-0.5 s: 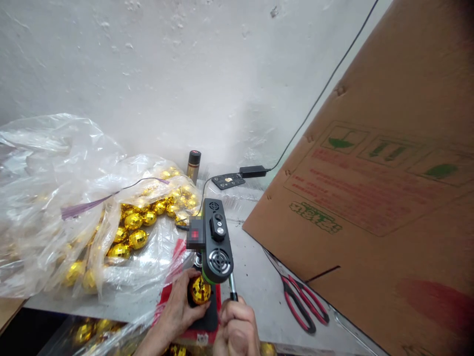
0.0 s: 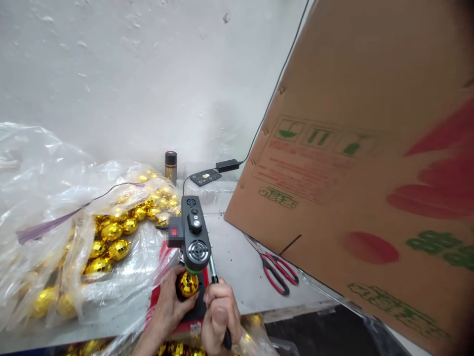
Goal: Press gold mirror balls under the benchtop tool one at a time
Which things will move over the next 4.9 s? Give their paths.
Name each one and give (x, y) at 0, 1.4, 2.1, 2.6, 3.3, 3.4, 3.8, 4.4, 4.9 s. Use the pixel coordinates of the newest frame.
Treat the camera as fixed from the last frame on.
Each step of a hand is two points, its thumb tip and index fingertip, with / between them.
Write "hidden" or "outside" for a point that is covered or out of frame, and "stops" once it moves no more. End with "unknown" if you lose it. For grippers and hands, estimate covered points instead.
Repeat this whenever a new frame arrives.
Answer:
gold mirror ball: hidden hidden (177, 283) (188, 286) (191, 287) (191, 287) (192, 285) (193, 283) (186, 303)
metal press lever with black grip: (216, 287) (218, 277) (226, 293) (224, 288) (217, 280) (216, 280) (217, 281) (214, 283) (224, 279)
left hand: (194, 290)/(186, 272) (136, 244)/(130, 240) (179, 285)/(174, 267) (191, 291)/(185, 269) (193, 294)/(189, 271) (194, 294)/(189, 271) (193, 294)/(191, 273) (195, 294)/(190, 271) (189, 322)/(184, 285)
right hand: (221, 309)/(205, 316) (220, 291)/(209, 315) (222, 287)/(214, 312) (222, 288)/(212, 315) (223, 300)/(207, 324) (222, 301)/(205, 322) (218, 304)/(207, 319) (220, 313)/(205, 325) (224, 271)/(210, 295)

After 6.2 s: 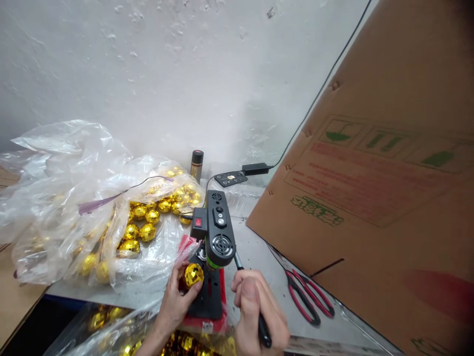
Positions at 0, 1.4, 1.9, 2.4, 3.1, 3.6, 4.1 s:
gold mirror ball: (194, 276) (207, 283) (207, 282) (207, 283) (208, 282) (196, 307) hidden
metal press lever with black grip: (249, 292) hidden hidden hidden (231, 286) (246, 286) (239, 285)
left hand: (198, 279)/(190, 263) (208, 296)/(206, 269) (207, 295)/(206, 268) (208, 294)/(206, 270) (209, 295)/(207, 268) (195, 324)/(195, 293) (157, 230)/(152, 228)

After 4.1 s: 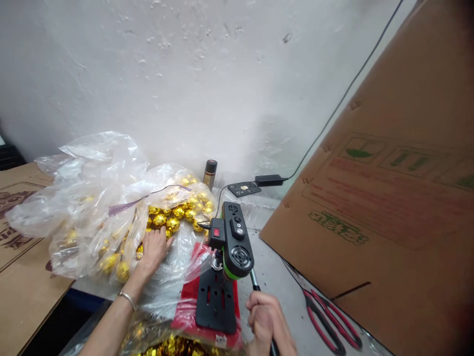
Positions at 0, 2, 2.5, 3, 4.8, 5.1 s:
gold mirror ball: hidden hidden hidden hidden (183, 247) (204, 283)
metal press lever with black grip: (259, 298) hidden hidden (254, 297) (268, 302) (272, 305)
left hand: (171, 235)/(166, 233) (221, 307)/(221, 280) (221, 307)/(221, 279) (222, 306)/(220, 283) (189, 240)/(185, 236) (206, 279)/(201, 267)

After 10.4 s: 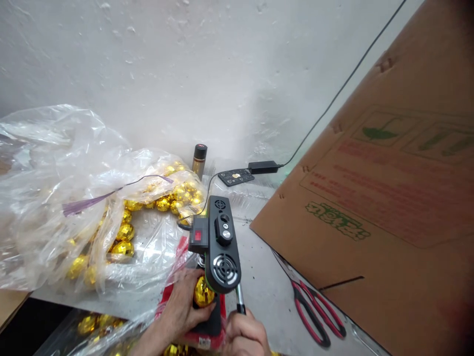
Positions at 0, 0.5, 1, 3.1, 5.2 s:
metal press lever with black grip: hidden hidden hidden (256, 331) (249, 308)
left hand: (207, 301)/(207, 277) (209, 301)/(207, 278) (208, 301)/(207, 279) (173, 248)/(175, 240) (125, 231)/(126, 222)

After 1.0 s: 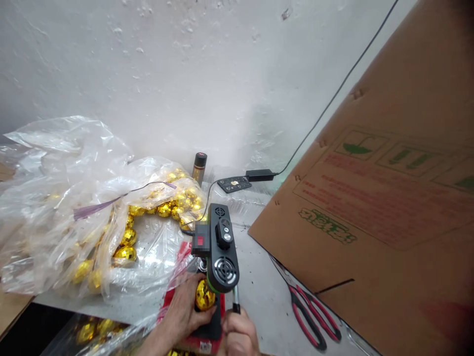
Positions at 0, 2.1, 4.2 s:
metal press lever with black grip: hidden (255, 325) (249, 310)
left hand: (209, 307)/(207, 285) (175, 252)/(177, 245) (128, 236)/(129, 227)

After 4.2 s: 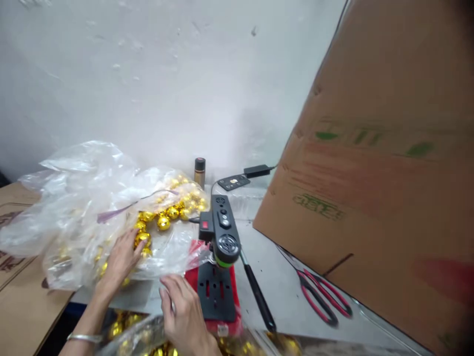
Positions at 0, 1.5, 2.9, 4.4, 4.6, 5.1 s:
gold mirror ball: hidden (209, 281) (218, 286) (212, 297) (206, 320) hidden
gold mirror ball: hidden (145, 257) (145, 257) (145, 257) (154, 259) (178, 264)
metal press lever with black grip: (256, 290) hidden (244, 280) (255, 283) (251, 285) (255, 287)
left hand: (143, 239)/(143, 232) (211, 287)/(205, 267) (219, 299)/(217, 275) (215, 315)/(207, 276) (163, 267)/(165, 254) (180, 259)/(181, 251)

